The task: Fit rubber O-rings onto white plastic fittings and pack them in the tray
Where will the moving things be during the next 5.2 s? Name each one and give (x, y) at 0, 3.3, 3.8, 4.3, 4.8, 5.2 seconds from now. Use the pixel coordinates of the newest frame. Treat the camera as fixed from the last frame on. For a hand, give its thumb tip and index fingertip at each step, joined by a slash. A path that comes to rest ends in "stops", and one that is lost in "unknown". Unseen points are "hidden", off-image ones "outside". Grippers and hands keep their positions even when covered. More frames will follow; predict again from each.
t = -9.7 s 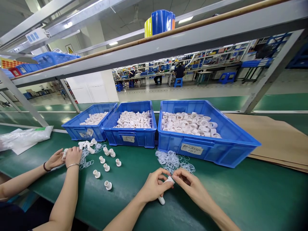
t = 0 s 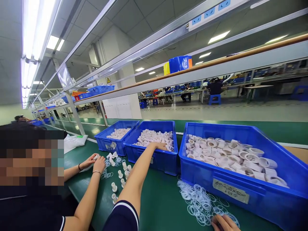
white plastic fitting: hidden (191, 221) (187, 217) (192, 220) (188, 216) (148, 174)
white plastic fitting: hidden (182, 215) (178, 209) (180, 211) (177, 206) (150, 170)
left hand: (108, 164)/(106, 161) (195, 226)/(195, 218) (189, 214)/(189, 216) (191, 217)/(188, 218) (182, 208)/(187, 219) (148, 172)/(148, 171)

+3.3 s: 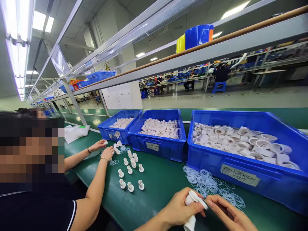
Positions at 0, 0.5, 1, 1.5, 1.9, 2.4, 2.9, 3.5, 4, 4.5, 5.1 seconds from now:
white plastic fitting: (201, 203) (198, 199) (204, 202) (199, 199) (155, 161) (162, 174) (149, 158) stops
white plastic fitting: (192, 198) (187, 192) (190, 194) (187, 190) (156, 157) (166, 155) (196, 194) (200, 200) (198, 198) (204, 199) (205, 199)
white plastic fitting: (190, 223) (187, 220) (188, 222) (182, 217) (184, 216) (188, 216) (191, 216) (190, 218) (190, 216) (192, 217) (187, 213)
translucent rubber O-ring: hidden hidden hidden hidden hidden hidden hidden (212, 201) (204, 199) (207, 197) (208, 196)
left hand: (206, 208)/(204, 200) (200, 197)/(198, 198) (202, 200)/(197, 200) (193, 192)/(197, 201) (155, 159)/(154, 159) (167, 159)/(165, 158) (203, 196)/(200, 195) (208, 206)/(203, 189) (207, 203)/(203, 195) (207, 200)/(201, 195) (202, 196)/(203, 201)

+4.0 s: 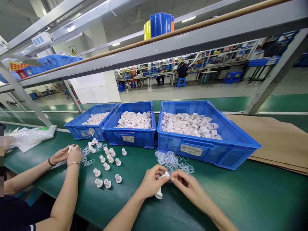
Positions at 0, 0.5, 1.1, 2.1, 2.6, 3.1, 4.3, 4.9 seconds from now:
white plastic fitting: (165, 176) (169, 176) (170, 175) (128, 167) stops
white plastic fitting: (159, 194) (160, 194) (156, 193) (168, 177) (173, 170) (172, 174) stops
left hand: (171, 178)/(169, 173) (171, 177)/(167, 173) (167, 175)/(168, 178) (146, 157)/(147, 160) (171, 170)/(175, 165) (172, 168)/(169, 173) (176, 174)/(174, 167) (177, 175)/(174, 173)
right hand: (171, 176)/(171, 182) (172, 175)/(169, 173) (175, 172)/(174, 176) (172, 176)/(170, 183) (174, 171)/(175, 178) (172, 177)/(173, 174) (177, 169)/(177, 175) (177, 171)/(178, 178)

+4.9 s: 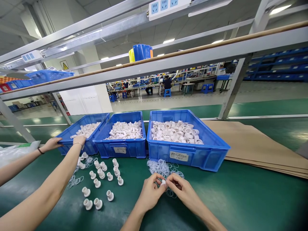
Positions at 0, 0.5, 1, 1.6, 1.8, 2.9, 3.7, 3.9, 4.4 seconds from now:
left hand: (167, 184)/(165, 181) (164, 179)/(162, 177) (164, 179)/(162, 178) (164, 179)/(162, 179) (164, 178)/(162, 179) (167, 180)/(164, 182) (163, 179)/(166, 185) stops
right hand: (167, 179)/(168, 187) (167, 178)/(169, 185) (167, 178)/(170, 185) (167, 177)/(169, 185) (167, 178)/(170, 185) (168, 176)/(166, 179) (170, 177)/(168, 181) (169, 178)/(165, 178) (170, 176)/(166, 178)

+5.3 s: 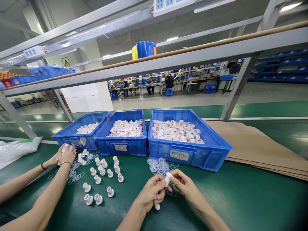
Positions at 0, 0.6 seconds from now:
white plastic fitting: (167, 179) (162, 173)
translucent rubber O-ring: (169, 175) (163, 169)
left hand: (166, 180)/(165, 183) (159, 174)/(160, 179)

